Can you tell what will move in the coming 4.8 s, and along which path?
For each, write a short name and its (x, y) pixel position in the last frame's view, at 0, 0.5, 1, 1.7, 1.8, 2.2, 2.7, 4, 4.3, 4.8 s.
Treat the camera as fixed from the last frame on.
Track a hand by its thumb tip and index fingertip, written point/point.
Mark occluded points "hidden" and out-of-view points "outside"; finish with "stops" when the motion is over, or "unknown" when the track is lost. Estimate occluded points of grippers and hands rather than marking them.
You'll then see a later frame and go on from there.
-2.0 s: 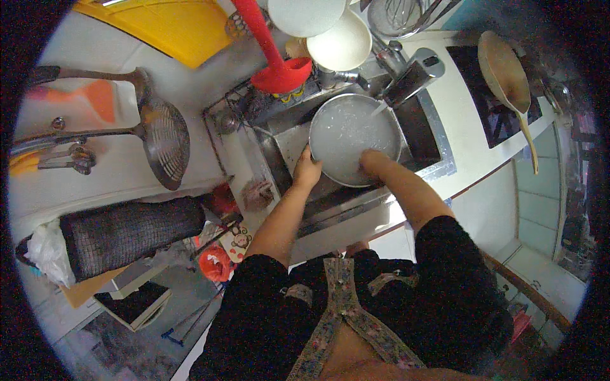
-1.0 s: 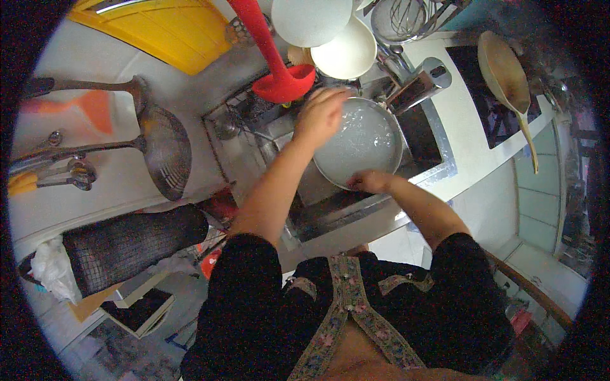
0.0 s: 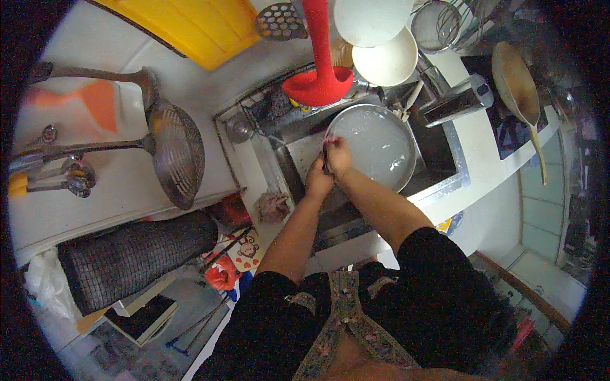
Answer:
red scouring cloth: (330, 143) (332, 136) (354, 144) (388, 157) (382, 156) (373, 161) (375, 160) (394, 152) (364, 192) (330, 161)
left hand: (335, 171)/(326, 149) (335, 170)/(327, 148) (334, 167)/(320, 146) (335, 166)/(327, 145) (345, 167)/(339, 146) (342, 172)/(344, 160) (345, 170)/(345, 157) (331, 158)/(320, 144) (333, 168)/(321, 151) (337, 171)/(326, 152)
right hand: (329, 133)/(331, 132) (333, 132)/(320, 137) (397, 182)/(394, 164) (392, 154)/(387, 150) (388, 148)/(382, 145) (374, 167)/(374, 165) (368, 154)/(369, 158) (391, 155)/(393, 149) (363, 195)/(363, 190) (329, 160)/(326, 158)

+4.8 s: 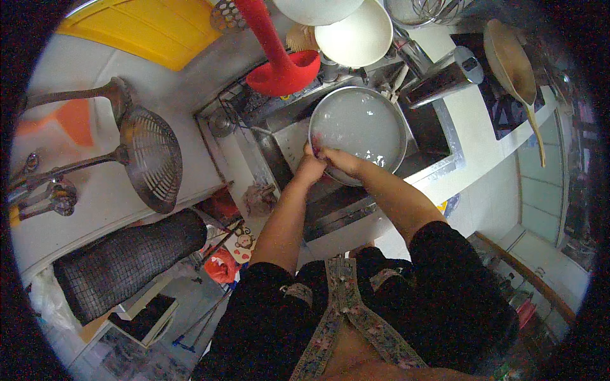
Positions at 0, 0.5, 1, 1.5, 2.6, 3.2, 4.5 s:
stainless steel bowl: (357, 135) (356, 135) (356, 136) (358, 137) (368, 148) (355, 154) (369, 149)
red scouring cloth: (317, 148) (328, 172) (375, 173) (400, 140) hidden (385, 130) (362, 101)
left hand: (325, 158)/(312, 139) (321, 164)/(312, 140) (327, 177)/(326, 176) (357, 179)/(351, 173) (352, 125)/(349, 143) (330, 141)/(328, 158) (338, 122)/(345, 133)
right hand: (316, 147)/(314, 145) (336, 180)/(333, 173) (383, 176)/(380, 172) (404, 146)/(405, 142) (379, 87)/(370, 74) (383, 109)/(391, 114) (367, 116)/(362, 98)

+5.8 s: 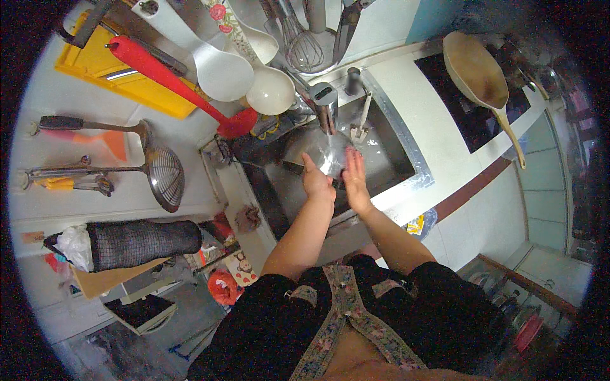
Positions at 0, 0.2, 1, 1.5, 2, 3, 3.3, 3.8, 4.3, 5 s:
stainless steel bowl: (319, 155) (318, 156) (332, 165) (328, 173) (314, 176) (322, 163) (314, 170) (311, 173) (322, 171) (337, 167)
red scouring cloth: (348, 158) (320, 150) (315, 138) (312, 132) (327, 142) (359, 166) (348, 162) (327, 156) (304, 149) hidden
left hand: (304, 155)/(318, 153) (305, 153)/(319, 149) (310, 158)/(321, 164) (316, 171)/(315, 173) (286, 170)/(294, 168) (301, 177)/(324, 169) (276, 185)/(296, 179) (279, 179)/(284, 185) (303, 170)/(304, 180) (348, 153)/(348, 160)
right hand: (346, 169)/(350, 150) (328, 167)/(325, 147) (343, 137)/(342, 133) (314, 143)/(316, 127) (339, 154)/(342, 146) (337, 178)/(359, 165) (363, 154)/(343, 163) (326, 130)/(322, 140) (305, 175)/(302, 150) (376, 156)/(378, 154)

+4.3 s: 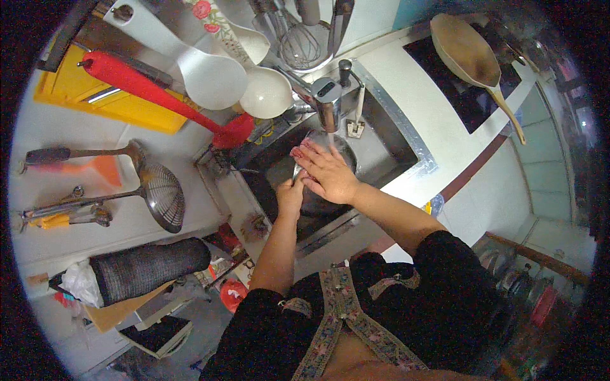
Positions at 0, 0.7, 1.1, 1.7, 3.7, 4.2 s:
stainless steel bowl: (324, 170) (338, 163) (358, 169) (358, 170) (393, 188) (391, 190)
red scouring cloth: (303, 150) hidden hidden (355, 148) (350, 207) (351, 213)
left hand: (304, 171)/(306, 181) (349, 148)/(350, 155) (326, 158)/(307, 144) (316, 188)/(313, 177) (345, 185)/(342, 162) (343, 186)/(338, 166)
right hand: (308, 176)/(302, 150) (377, 147)/(378, 145) (405, 151)/(403, 142) (358, 139)/(355, 129) (361, 223)/(346, 201) (358, 228)/(341, 207)

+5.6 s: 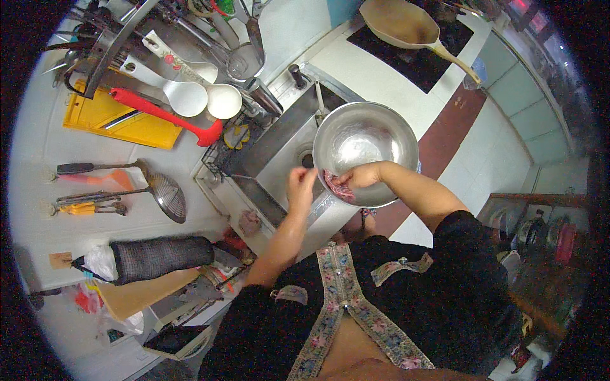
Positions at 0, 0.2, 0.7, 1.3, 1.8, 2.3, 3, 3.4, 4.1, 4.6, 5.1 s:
red scouring cloth: (338, 186) (338, 187) (332, 173) (351, 117) (358, 109) (327, 128) (382, 136) (379, 133) (361, 154) (366, 146) (362, 150)
left hand: (317, 171)/(306, 168) (321, 146)/(315, 130) (327, 167)/(318, 143) (331, 172)/(323, 147) (332, 175)/(322, 149) (332, 172)/(324, 147) (325, 156)/(320, 137) (325, 155)/(321, 136) (323, 157)/(319, 139) (324, 156)/(319, 139) (328, 150)/(319, 138)
right hand: (349, 194)/(331, 188) (352, 201)/(334, 185) (337, 185)/(327, 162) (338, 140)/(350, 116) (340, 119)/(348, 104) (331, 127)/(324, 129) (391, 158)/(382, 143) (390, 152)/(377, 143) (378, 176)/(363, 156) (372, 172)/(362, 151) (373, 176)/(360, 155)

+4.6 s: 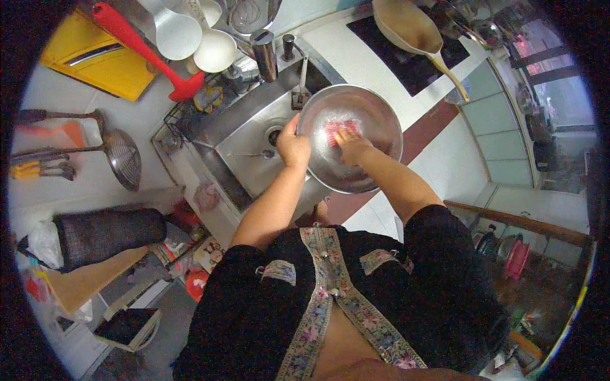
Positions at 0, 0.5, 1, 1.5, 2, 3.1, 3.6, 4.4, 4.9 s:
red scouring cloth: (342, 132) (337, 136) (338, 138) (337, 137) (325, 132) (319, 151) (349, 151) (354, 153) (319, 144)
right hand: (344, 159)/(337, 137) (344, 164)/(334, 140) (340, 168)/(334, 143) (341, 164)/(331, 143) (328, 164)/(318, 144) (322, 176)/(311, 156) (352, 174)/(347, 151) (348, 178)/(347, 157) (312, 160)/(303, 152)

